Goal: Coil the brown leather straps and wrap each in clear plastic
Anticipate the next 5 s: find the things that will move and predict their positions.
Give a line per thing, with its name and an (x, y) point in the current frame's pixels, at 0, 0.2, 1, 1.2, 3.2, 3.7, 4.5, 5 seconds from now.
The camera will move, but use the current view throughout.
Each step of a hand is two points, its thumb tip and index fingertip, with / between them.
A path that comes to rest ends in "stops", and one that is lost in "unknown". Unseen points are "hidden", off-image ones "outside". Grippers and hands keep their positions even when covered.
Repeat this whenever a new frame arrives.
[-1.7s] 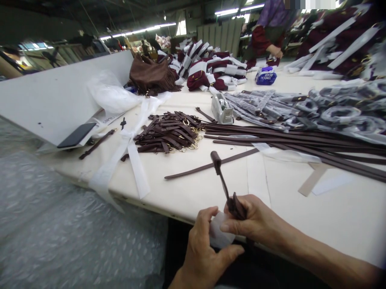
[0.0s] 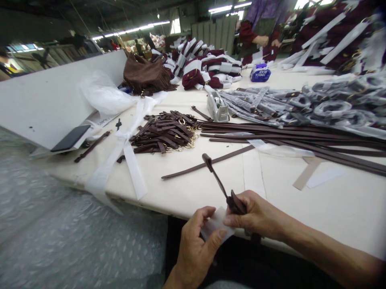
brown leather strap: (233, 202) (231, 202) (239, 200) (235, 203) hidden (305, 227) (280, 224) (273, 224)
translucent plastic sleeve: (217, 225) (219, 224) (221, 220) (224, 219) (221, 227) (227, 229) (252, 234) (253, 225)
left hand: (221, 232)/(213, 212) (227, 229)/(222, 218) (235, 241)/(217, 205) (225, 222)/(225, 210) (227, 229)/(226, 223) (227, 236)/(227, 217) (239, 227)/(248, 224) (244, 223)/(252, 223)
right hand: (223, 226)/(235, 224) (219, 224)/(231, 224) (229, 226)/(234, 224) (233, 220)/(241, 220) unknown

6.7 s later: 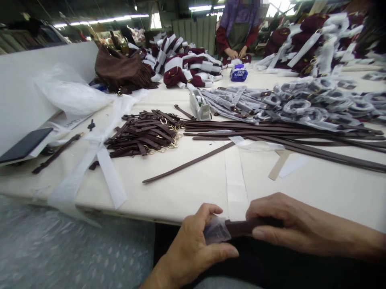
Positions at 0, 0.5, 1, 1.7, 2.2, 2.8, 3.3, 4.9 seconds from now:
brown leather strap: (244, 228) (230, 231) (238, 224) (221, 226) (218, 231) (222, 233) (213, 230) hidden
translucent plastic sleeve: (217, 230) (225, 231) (216, 232) (214, 226) (214, 233) (212, 235) (196, 265) hidden
left hand: (237, 250)/(223, 220) (238, 239)/(229, 244) (232, 244)/(225, 244) (229, 249)/(229, 221) (234, 248)/(229, 241) (237, 260)/(224, 246) (228, 250)/(229, 239) unknown
right hand: (255, 233)/(255, 237) (245, 241)/(244, 245) (246, 235)/(249, 229) (233, 232)/(233, 236) (227, 238)/(230, 243) (232, 233)/(235, 239) (220, 236)/(217, 241) unknown

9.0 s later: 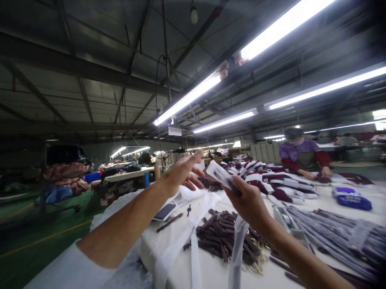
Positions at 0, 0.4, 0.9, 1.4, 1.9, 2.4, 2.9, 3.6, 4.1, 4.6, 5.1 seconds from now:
brown leather strap: (239, 229) (240, 243) (220, 214) (245, 207) (215, 224) (207, 232) (220, 237) (231, 262) (239, 280) (230, 269) outside
translucent plastic sleeve: (239, 229) (239, 243) (218, 214) (245, 207) (215, 224) (207, 232) (220, 234) (232, 259) (240, 277) (230, 266) outside
left hand: (203, 154)/(202, 163) (210, 161)/(211, 181) (221, 151)/(232, 144) (213, 242)/(214, 252) (193, 175)/(204, 186) (207, 192)/(210, 194) (211, 220)/(224, 250) unknown
right hand: (227, 187)/(226, 186) (228, 201)/(220, 191) (213, 239)/(206, 245) (283, 186)/(280, 180) (227, 263)/(223, 283) unknown

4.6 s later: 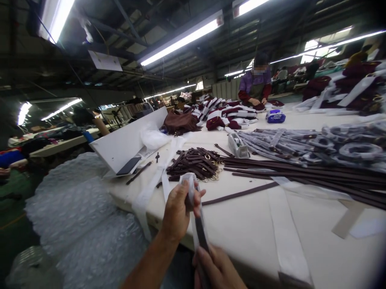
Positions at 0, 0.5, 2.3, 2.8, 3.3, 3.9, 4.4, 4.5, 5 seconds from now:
brown leather strap: (192, 197) (225, 225) hidden hidden (237, 202) (233, 198) (236, 203) (235, 204) (239, 208)
translucent plastic sleeve: (192, 194) (225, 225) hidden hidden (237, 202) (233, 198) (236, 203) (235, 204) (239, 207)
tan paper strip: (348, 219) (348, 219) (348, 219) (343, 222) (298, 197) (246, 209) (258, 221) (250, 219) (246, 218)
left hand: (187, 181)/(198, 187) (231, 244)/(232, 231) unknown
right hand: (198, 250)/(193, 268) (234, 233)/(240, 252) (273, 160)/(275, 163) (344, 208)/(338, 208) (308, 195)/(310, 200) (244, 202)/(251, 210) (266, 228)/(249, 217) (263, 228)/(247, 222) (255, 219)/(245, 217)

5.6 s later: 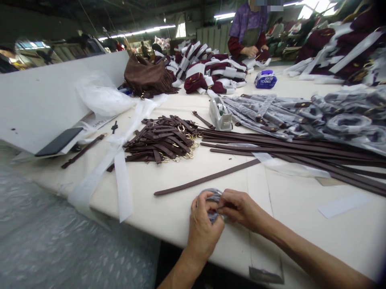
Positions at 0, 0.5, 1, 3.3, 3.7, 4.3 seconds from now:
brown leather strap: (211, 203) (212, 202) (210, 203) hidden (204, 194) (203, 205)
translucent plastic sleeve: (211, 201) (212, 201) (210, 202) hidden (204, 194) (203, 205)
tan paper strip: (216, 210) (216, 210) (219, 209) hidden (211, 202) (217, 217)
left hand: (216, 217)/(214, 197) (215, 215)/(220, 208) (218, 218)/(220, 212) unknown
right hand: (219, 210)/(221, 211) (221, 212)/(223, 215) (226, 212)/(220, 214) (228, 110)/(229, 112) (227, 146)/(230, 153) (221, 230)/(230, 235)

